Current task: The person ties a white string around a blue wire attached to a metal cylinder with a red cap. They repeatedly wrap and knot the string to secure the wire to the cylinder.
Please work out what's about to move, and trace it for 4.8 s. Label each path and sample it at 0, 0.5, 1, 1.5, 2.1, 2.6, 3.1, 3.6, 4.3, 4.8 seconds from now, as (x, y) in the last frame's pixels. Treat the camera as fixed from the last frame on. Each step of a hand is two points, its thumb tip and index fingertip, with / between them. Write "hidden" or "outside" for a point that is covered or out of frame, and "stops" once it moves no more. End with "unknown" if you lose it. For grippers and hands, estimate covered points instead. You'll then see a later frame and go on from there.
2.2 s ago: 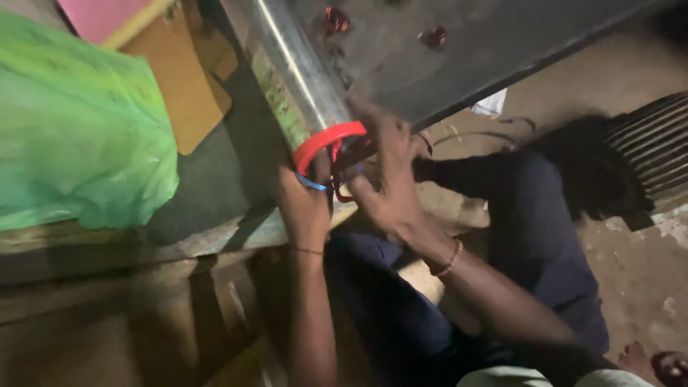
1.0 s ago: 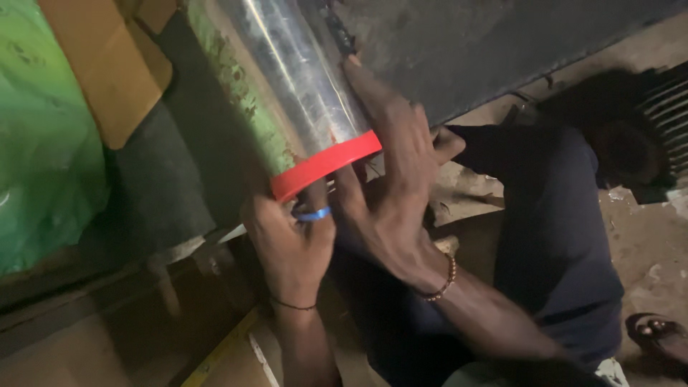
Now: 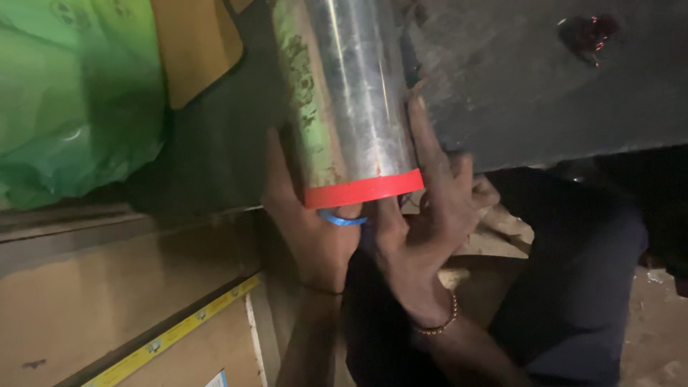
steel cylinder with red cap: (346, 97) (363, 122) (357, 115) (348, 117) (353, 134) (356, 148) (358, 182) stops
flat blue wire strip: (342, 220) (379, 267) (379, 279) (399, 256) (391, 279) (397, 282) (525, 356) (432, 326) (442, 302) (427, 270)
left hand: (362, 164)/(288, 124) (383, 197)/(315, 158) (364, 211)/(307, 176) (383, 212)/(308, 175) (399, 228)/(312, 175) (378, 214)/(317, 172) (342, 267)/(328, 247) (411, 309)/(422, 297) (405, 312)/(391, 303) (382, 292)/(373, 281)
right hand: (372, 176)/(420, 116) (413, 206)/(445, 140) (429, 284)/(452, 252) (410, 249)/(424, 229) (401, 249)/(414, 240) (426, 265)/(423, 242) (451, 347)/(443, 334) (452, 344)/(448, 325) (445, 342)/(449, 291) (422, 304)/(419, 290)

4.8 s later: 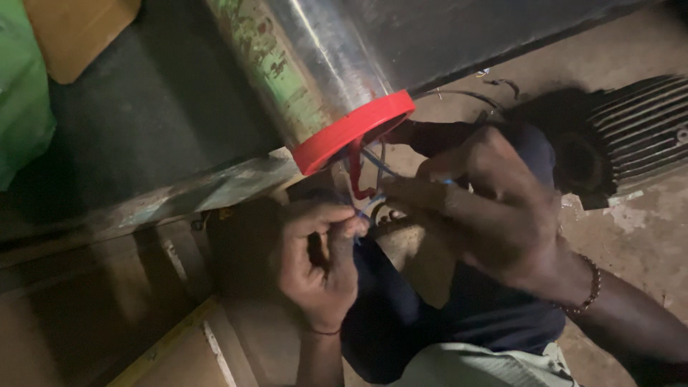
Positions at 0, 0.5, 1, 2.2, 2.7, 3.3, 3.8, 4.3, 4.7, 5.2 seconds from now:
flat blue wire strip: (392, 177) (385, 164) (380, 151) hidden hidden hidden hidden hidden hidden (364, 182)
left hand: (353, 221)/(341, 209) (338, 195)/(319, 175) (356, 187)/(333, 172) (372, 187)/(366, 163) (380, 182)/(364, 156) (383, 181)/(370, 162) (396, 181)/(370, 160) (395, 184)/(375, 164) (386, 195)/(368, 172) (354, 187)/(353, 167)
right hand: (395, 211)/(390, 189) (429, 162)/(437, 152) (418, 152)/(414, 152) (374, 140)/(384, 122) (367, 137)/(365, 126) (387, 143)/(375, 118) (373, 135)/(361, 117) (398, 135)/(372, 117) (389, 144)/(368, 124) (390, 153)/(376, 129)

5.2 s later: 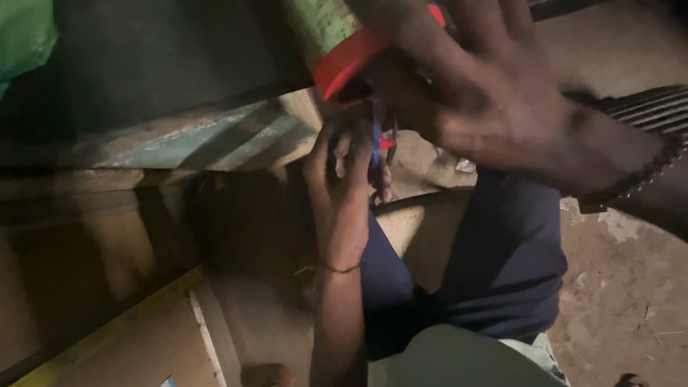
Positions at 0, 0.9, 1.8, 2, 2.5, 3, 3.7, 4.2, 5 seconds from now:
flat blue wire strip: (376, 134) (355, 125) (403, 151) (388, 166) (401, 147) (414, 128) (391, 114) (387, 115) (410, 96)
left hand: (365, 137)/(366, 118) (343, 147)/(337, 126) (441, 175)/(431, 146) (406, 162)/(420, 120) (392, 125)/(405, 86) (395, 131)/(399, 92) (402, 129)/(411, 97) (402, 127)/(392, 85) (386, 171)/(381, 145)
right hand: (407, 102)/(398, 70) (397, 70)/(372, 42) (403, 91)/(385, 52) (422, 88)/(380, 44) (414, 104)/(371, 45) (455, 26)/outside (401, 73)/outside (385, 93)/(384, 59) (431, 94)/(444, 46)

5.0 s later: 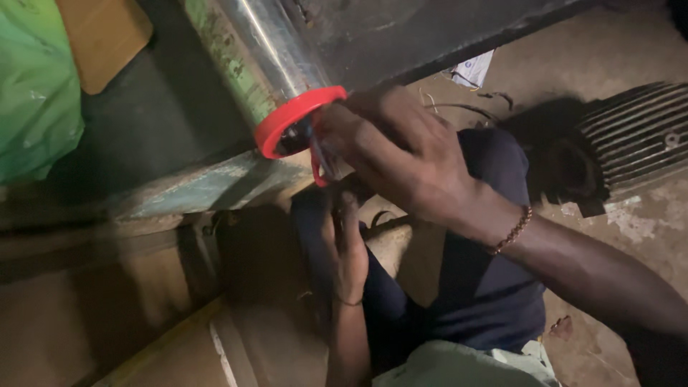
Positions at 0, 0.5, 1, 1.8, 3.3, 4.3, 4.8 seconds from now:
flat blue wire strip: (320, 148) (317, 139) (337, 136) (341, 147) (345, 147) (340, 134) (338, 135)
left hand: (348, 200)/(346, 177) (343, 190)/(320, 169) (376, 183)/(334, 153) (361, 216)/(338, 187) (353, 220)/(332, 195) (359, 166)/(368, 135) (354, 167)/(357, 132)
right hand: (343, 143)/(330, 114) (349, 125)/(339, 118) (350, 133)/(336, 125) (351, 137)/(335, 119) (337, 136)/(323, 124) (347, 141)/(330, 121) (345, 136)/(326, 116)

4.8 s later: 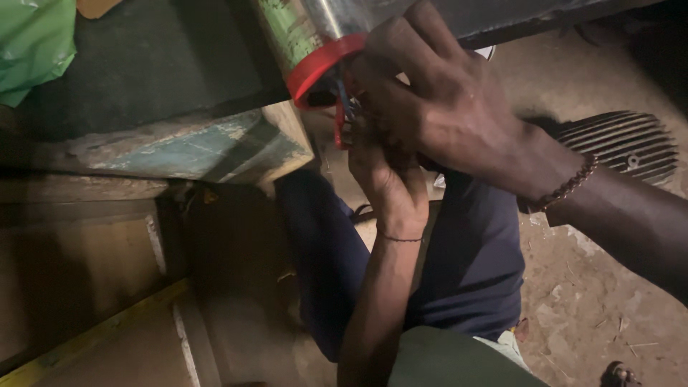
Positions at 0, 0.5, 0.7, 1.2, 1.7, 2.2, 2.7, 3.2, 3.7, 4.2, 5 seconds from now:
flat blue wire strip: (347, 105) (350, 117) (357, 118) (357, 118) (375, 123) (377, 83) stops
twisted white string: (354, 108) (332, 197) (325, 224) (313, 275) (329, 197) (455, 242) hidden hidden hidden (400, 332) (400, 332)
left hand: (367, 132)/(370, 102) (370, 157)/(373, 152) (386, 180)/(398, 177) (339, 306)/(338, 306) (351, 253)/(356, 251) (422, 300)/(419, 265) (347, 216)/(325, 195) (316, 75)/(245, 33) (301, 94)/(284, 88) (297, 100)/(288, 86) (302, 101)/(260, 71)
right hand: (368, 95)/(359, 66) (369, 100)/(363, 75) (437, 122)/(439, 84) (491, 178)/(490, 166) (454, 106)/(441, 100) (453, 247)/(427, 250) outside (459, 167)/(450, 136) (338, 161)/(330, 84) (364, 146)/(325, 90) (384, 141)/(357, 115)

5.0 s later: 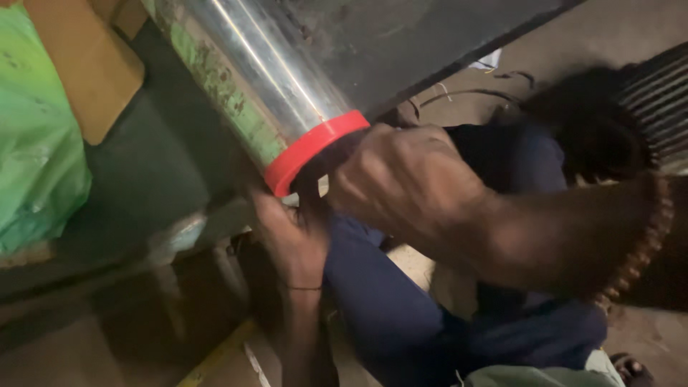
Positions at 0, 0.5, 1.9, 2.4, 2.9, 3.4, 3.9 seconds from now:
twisted white string: (472, 376) (472, 376) (332, 165) (334, 172) (336, 178) (338, 184) (330, 193)
left hand: (307, 168)/(258, 148) (299, 161)/(292, 148) (314, 173)/(252, 143) (296, 165)/(266, 161) (293, 131)/(286, 146) (295, 149)/(261, 131) (287, 160)/(282, 153)
right hand: (405, 183)/(368, 162) (446, 203)/(407, 157) (383, 222)/(362, 181) (339, 226)/(319, 199) (345, 199)/(323, 167) (326, 176)/(323, 157) (312, 179)/(315, 151)

